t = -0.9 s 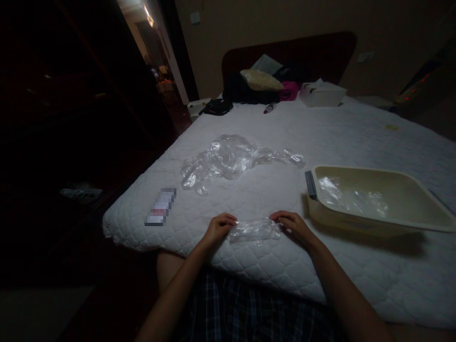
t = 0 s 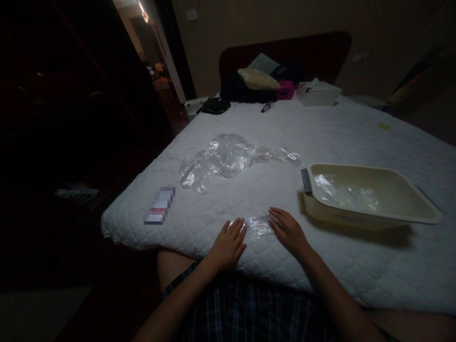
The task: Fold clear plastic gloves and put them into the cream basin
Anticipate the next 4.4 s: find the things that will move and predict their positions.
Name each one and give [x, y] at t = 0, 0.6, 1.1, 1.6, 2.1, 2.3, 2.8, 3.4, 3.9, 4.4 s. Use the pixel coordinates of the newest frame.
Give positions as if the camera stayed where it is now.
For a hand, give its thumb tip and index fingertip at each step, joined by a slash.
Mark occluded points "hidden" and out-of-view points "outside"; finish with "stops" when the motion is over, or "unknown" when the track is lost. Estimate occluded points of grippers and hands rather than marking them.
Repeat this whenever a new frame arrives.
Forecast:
clear plastic glove: [254, 227] [247, 228] [250, 228] [247, 227] [252, 228] [256, 228] [250, 219] stops
left hand: [245, 246]/[249, 228] [245, 245]/[245, 225] [245, 245]/[244, 224] [237, 228]/[238, 221] [249, 221]/[249, 220] [247, 221]/[248, 221] [243, 216]/[241, 218] [239, 222]/[243, 218] [236, 227]/[244, 218] [241, 227]/[245, 217]

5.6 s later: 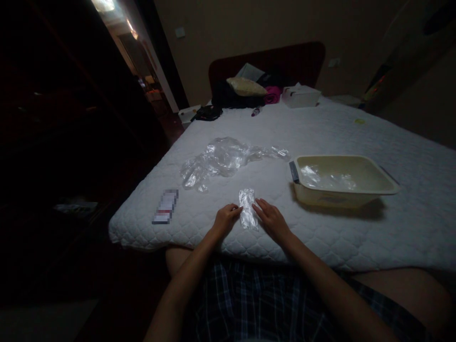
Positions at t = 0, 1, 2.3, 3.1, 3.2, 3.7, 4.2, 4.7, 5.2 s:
clear plastic glove: [248, 208] [250, 200] [247, 200] [246, 199] [245, 199] [246, 200] [247, 202] [251, 204] [258, 209]
right hand: [262, 216]/[252, 207] [259, 209]/[258, 204] [252, 214]/[249, 204] [252, 214]/[248, 205] [252, 214]/[248, 204] [253, 214]/[249, 203] [254, 213]/[252, 201] [261, 205]/[260, 198] [266, 204]/[261, 198]

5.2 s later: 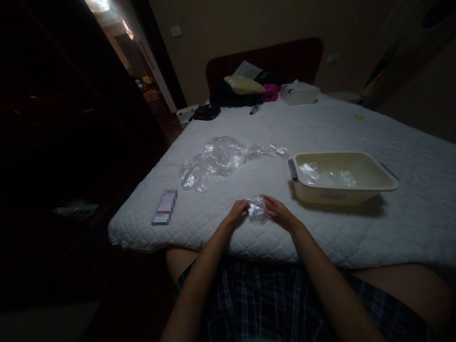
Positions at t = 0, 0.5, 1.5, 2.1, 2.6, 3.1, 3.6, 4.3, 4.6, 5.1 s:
clear plastic glove: [256, 208] [256, 209] [340, 165] hidden hidden hidden hidden hidden hidden hidden
clear plastic glove: hidden hidden hidden hidden hidden [200, 178] [200, 178] [204, 179] [243, 187] [254, 196]
left hand: [248, 206]/[247, 208] [248, 204]/[248, 208] [250, 203]/[253, 208] [251, 203]/[253, 208] [251, 202]/[252, 208] [245, 204]/[248, 211] [218, 193]/[219, 194] [218, 192]/[220, 194] [230, 189]/[232, 194] [236, 192]/[240, 197]
right hand: [265, 203]/[260, 197] [260, 206]/[260, 202] [346, 162]/[346, 160] unknown

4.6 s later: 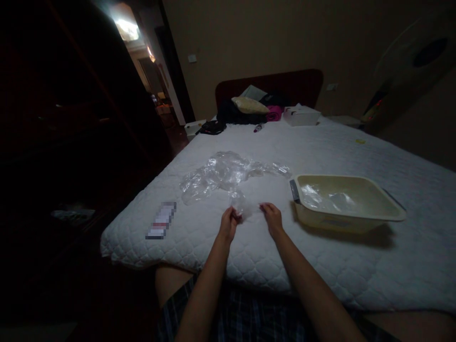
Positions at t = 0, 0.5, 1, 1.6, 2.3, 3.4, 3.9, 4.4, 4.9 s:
clear plastic glove: [244, 204] [254, 216] [260, 221] [254, 229] [249, 229] [246, 231] [250, 227] stops
left hand: [231, 206]/[232, 211] [236, 209]/[240, 215] [233, 207]/[245, 219] [240, 211]/[242, 210] [229, 213]/[233, 211] [231, 207]/[236, 211] [230, 206]/[235, 215] [236, 211]/[234, 218] [229, 220]/[227, 222]
right hand: [264, 206]/[262, 205] [273, 205]/[265, 204] [272, 212]/[270, 211] [261, 220]/[257, 210] [269, 210]/[260, 206] [261, 214]/[259, 215] [266, 210]/[267, 212] [269, 210]/[270, 213] [270, 211]/[270, 212]

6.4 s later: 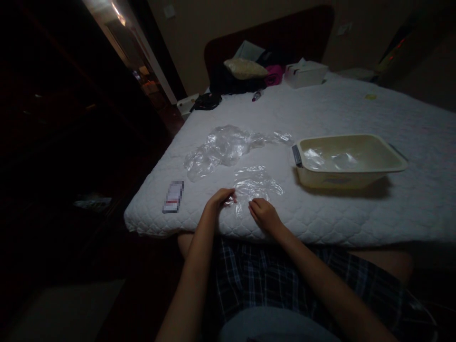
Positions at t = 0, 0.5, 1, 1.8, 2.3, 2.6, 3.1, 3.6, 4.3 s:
right hand: [252, 207]/[249, 206] [252, 195]/[251, 193] [255, 197]/[251, 190] [253, 200]/[254, 200] [259, 200]/[253, 193] [256, 205]/[248, 203] [257, 197]/[253, 194] [264, 186]/[264, 183] [275, 180]/[274, 180]

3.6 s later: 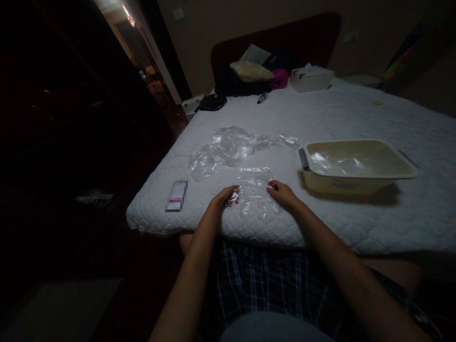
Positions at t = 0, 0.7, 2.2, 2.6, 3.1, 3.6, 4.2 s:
right hand: [269, 189]/[268, 186] [280, 184]/[279, 183] [239, 193]/[238, 191] [246, 188]/[246, 186] [247, 188]/[247, 186] stops

